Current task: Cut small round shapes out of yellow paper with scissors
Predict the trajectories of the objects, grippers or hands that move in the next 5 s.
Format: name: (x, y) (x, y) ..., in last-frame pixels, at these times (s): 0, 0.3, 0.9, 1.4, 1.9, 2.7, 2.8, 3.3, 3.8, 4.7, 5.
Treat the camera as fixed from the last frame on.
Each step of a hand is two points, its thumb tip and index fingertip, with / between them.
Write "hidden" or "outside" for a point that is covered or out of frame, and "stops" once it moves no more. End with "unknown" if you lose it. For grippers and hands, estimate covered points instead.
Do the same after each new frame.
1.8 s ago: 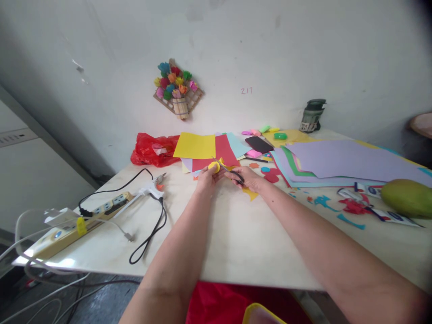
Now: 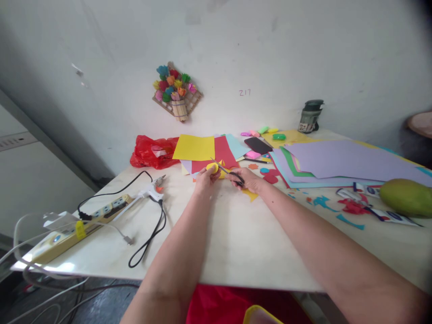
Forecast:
black-handled scissors: (232, 174) (232, 174) (232, 174) (232, 174) (232, 175) (234, 169) (234, 169) (238, 164) (238, 167) (242, 162) (257, 155)
small yellow paper circle: (212, 167) (214, 168) (213, 168) (212, 168) (212, 167) (216, 164) (219, 164) (228, 167) (227, 172) (215, 165) (218, 166)
left hand: (216, 165)/(214, 167) (218, 166)/(217, 167) (218, 165)/(216, 167) (216, 166)/(215, 167) (215, 166)/(215, 167) (218, 166)/(219, 165) (219, 165)/(222, 165) (227, 168)/(229, 170) (233, 175)/(225, 178) (216, 162)/(216, 167) (220, 163)/(218, 168)
right hand: (222, 178)/(232, 180) (222, 176)/(231, 179) (223, 177)/(231, 181) (222, 177)/(231, 181) (222, 179)/(231, 181) (225, 172)/(232, 176) (226, 172)/(232, 173) (228, 169)/(234, 164) (229, 170)/(233, 165) (232, 163)/(238, 165) (246, 155)/(251, 154)

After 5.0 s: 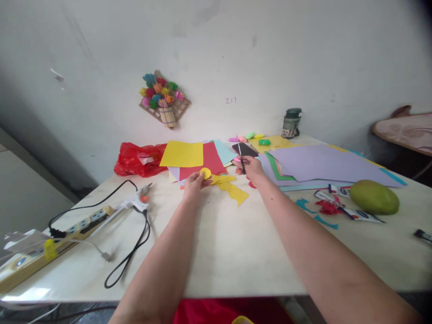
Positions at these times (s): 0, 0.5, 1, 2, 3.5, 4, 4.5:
black-handled scissors: (242, 161) (229, 173) (225, 174) (223, 170) (249, 162) (248, 163) (238, 166)
small yellow paper circle: (205, 173) (211, 175) (215, 178) (215, 180) (242, 182) stops
left hand: (206, 170)/(205, 175) (213, 174)/(211, 176) (217, 177)/(212, 180) (217, 180)/(211, 182) (235, 178)/(234, 180) (230, 172)/(229, 176) (203, 174)/(200, 171)
right hand: (231, 161)/(236, 161) (220, 174)/(225, 175) (219, 178)/(220, 171) (220, 175)/(220, 170) (241, 162)/(246, 162) (240, 162)/(243, 162) (233, 169)/(235, 170)

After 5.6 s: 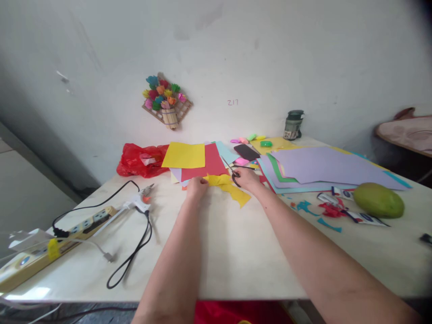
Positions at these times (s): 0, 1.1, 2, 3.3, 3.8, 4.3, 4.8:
black-handled scissors: (232, 171) (227, 178) hidden (240, 159) (242, 161) (242, 163) (237, 163)
long yellow paper strip: (234, 192) (234, 192) (234, 190) (224, 180) (218, 174) (220, 171) (205, 167)
short yellow paper scrap: (215, 180) (185, 179) stops
left hand: (206, 186)/(207, 185) (211, 177)/(210, 178) (227, 184)/(228, 184) (233, 187)/(229, 186) (209, 181)/(211, 172) (236, 169)/(237, 178) (220, 168)/(219, 173)
right hand: (233, 177)/(232, 176) (230, 185)/(229, 180) unknown

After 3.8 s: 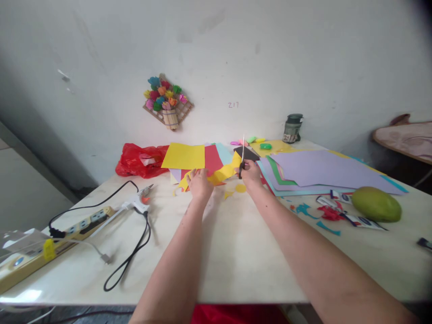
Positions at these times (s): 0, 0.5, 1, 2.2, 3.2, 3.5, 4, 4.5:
black-handled scissors: (242, 163) (242, 165) (237, 165) (218, 183) stops
long yellow paper strip: (219, 176) (221, 173) (206, 168) (197, 170) stops
left hand: (209, 182)/(211, 174) (236, 171)/(237, 180) (220, 169)/(219, 175) (205, 169)/(204, 172) (205, 168)/(210, 175) (206, 168)/(210, 174) (206, 170)/(212, 174) (203, 170)/(212, 173)
right hand: (234, 166)/(239, 161) (234, 165)/(239, 162) (229, 167)/(235, 164) (207, 176)/(212, 184) (208, 176)/(214, 187) (208, 176)/(214, 187) stops

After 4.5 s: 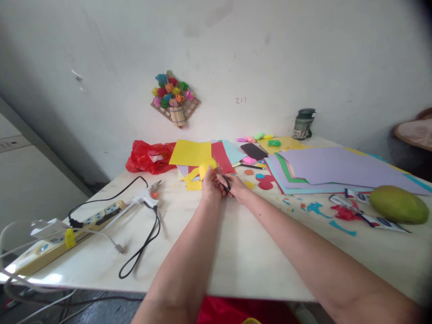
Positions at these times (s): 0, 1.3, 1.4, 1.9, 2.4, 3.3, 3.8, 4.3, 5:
long yellow paper strip: (205, 168) (200, 175) stops
left hand: (210, 166)/(219, 170) (212, 168)/(216, 171) stops

